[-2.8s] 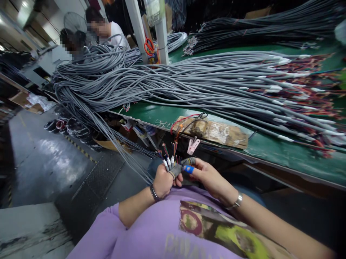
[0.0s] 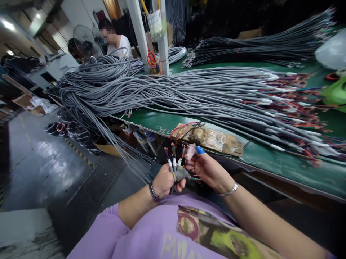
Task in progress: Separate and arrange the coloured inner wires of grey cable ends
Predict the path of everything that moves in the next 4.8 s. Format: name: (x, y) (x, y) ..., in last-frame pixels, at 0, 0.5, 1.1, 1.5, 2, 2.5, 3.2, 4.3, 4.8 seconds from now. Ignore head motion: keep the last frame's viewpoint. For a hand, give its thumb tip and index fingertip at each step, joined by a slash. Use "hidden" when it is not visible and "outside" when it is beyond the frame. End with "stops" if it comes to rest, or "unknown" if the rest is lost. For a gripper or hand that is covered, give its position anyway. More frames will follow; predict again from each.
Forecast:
right hand: (195, 146)/(188, 153) (192, 150)/(191, 155) (196, 144)/(187, 151) (196, 142)/(187, 152) (195, 146)/(188, 151) (196, 146)/(188, 151) (196, 156)/(190, 162) (196, 157)/(193, 162) unknown

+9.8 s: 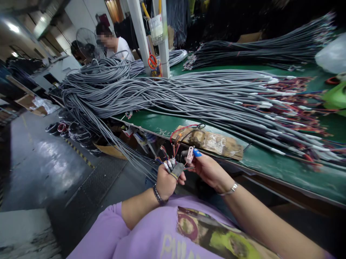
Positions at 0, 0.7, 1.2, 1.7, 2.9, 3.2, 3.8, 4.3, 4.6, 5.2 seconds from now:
bunch of grey cables with white sleeves and coloured wire ends: (170, 165) (173, 165) (171, 169) (179, 175) (172, 175) (168, 173) (167, 172) (168, 172) (164, 169) (171, 169)
left hand: (183, 163)/(182, 173) (185, 162)/(185, 172) (183, 167)/(182, 177) (194, 179)/(189, 191) (186, 182)/(181, 193) (183, 176)/(181, 185) (180, 171)/(182, 182) (181, 172)/(182, 184) (175, 166)/(178, 178) (185, 168)/(184, 179)
right hand: (194, 149)/(188, 156) (195, 145)/(188, 152) (199, 152)/(189, 161) (185, 172)/(189, 175) (181, 178)/(185, 187) (190, 166)/(192, 172) (182, 171)/(186, 175) (182, 168)/(187, 175) (183, 171)/(188, 176) (197, 150)/(191, 158)

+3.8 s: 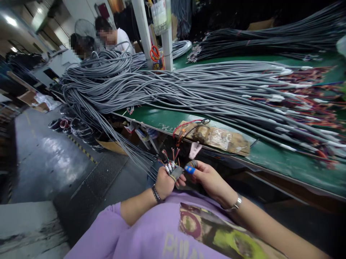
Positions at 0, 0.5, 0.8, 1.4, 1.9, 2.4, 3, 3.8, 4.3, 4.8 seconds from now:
bunch of grey cables with white sleeves and coloured wire ends: (170, 168) (170, 168) (166, 165) (173, 165) (177, 163) (176, 163) (172, 163) (176, 171) (170, 166) (178, 162)
left hand: (183, 167)/(184, 178) (183, 168)/(184, 180) (178, 162)/(181, 174) (188, 164)/(186, 175) (191, 162)/(190, 172) (190, 163)/(189, 174) (185, 161)/(185, 172) (190, 177)/(184, 186) (184, 165)/(183, 175) (195, 165)/(194, 169)
right hand: (185, 167)/(188, 171) (185, 165)/(190, 171) (186, 167)/(191, 172) (200, 146)/(194, 154) (200, 142)/(189, 151) (201, 140)/(189, 149) (200, 149)/(192, 154) (182, 172)/(186, 175) (191, 165)/(196, 171) (201, 143)/(192, 155)

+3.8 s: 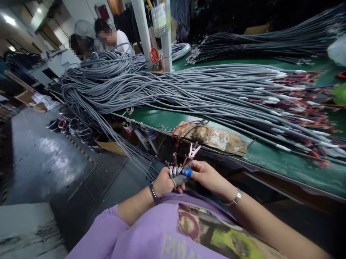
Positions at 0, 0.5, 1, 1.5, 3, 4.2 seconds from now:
bunch of grey cables with white sleeves and coloured wire ends: (175, 170) (169, 166) (177, 162) (179, 162) (178, 160) (176, 161)
left hand: (189, 177)/(184, 185) (183, 165)/(182, 175) (194, 164)/(192, 169) (195, 164)/(191, 170) (195, 164)/(191, 169) (190, 161)/(188, 168)
right hand: (182, 172)/(185, 174) (190, 165)/(194, 171) (200, 143)/(191, 155) unknown

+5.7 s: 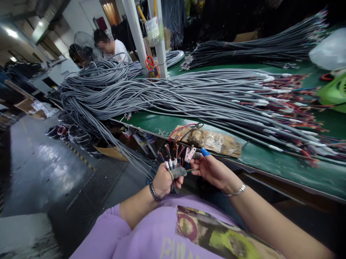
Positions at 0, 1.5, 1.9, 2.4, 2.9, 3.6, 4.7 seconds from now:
bunch of grey cables with white sleeves and coloured wire ends: (171, 165) (175, 171) (171, 170) (168, 169) (172, 165) (175, 164) (175, 166)
left hand: (187, 167)/(183, 174) (189, 174)/(185, 184) (186, 171)/(185, 182) (181, 167)/(182, 177) (187, 169)/(187, 177) (189, 167)/(189, 173) (189, 166)/(187, 178)
right hand: (197, 151)/(193, 158) (188, 166)/(189, 171) (185, 169)/(188, 175) (184, 168)/(189, 172) (191, 156)/(188, 162) (193, 148)/(186, 154) (194, 147)/(186, 155)

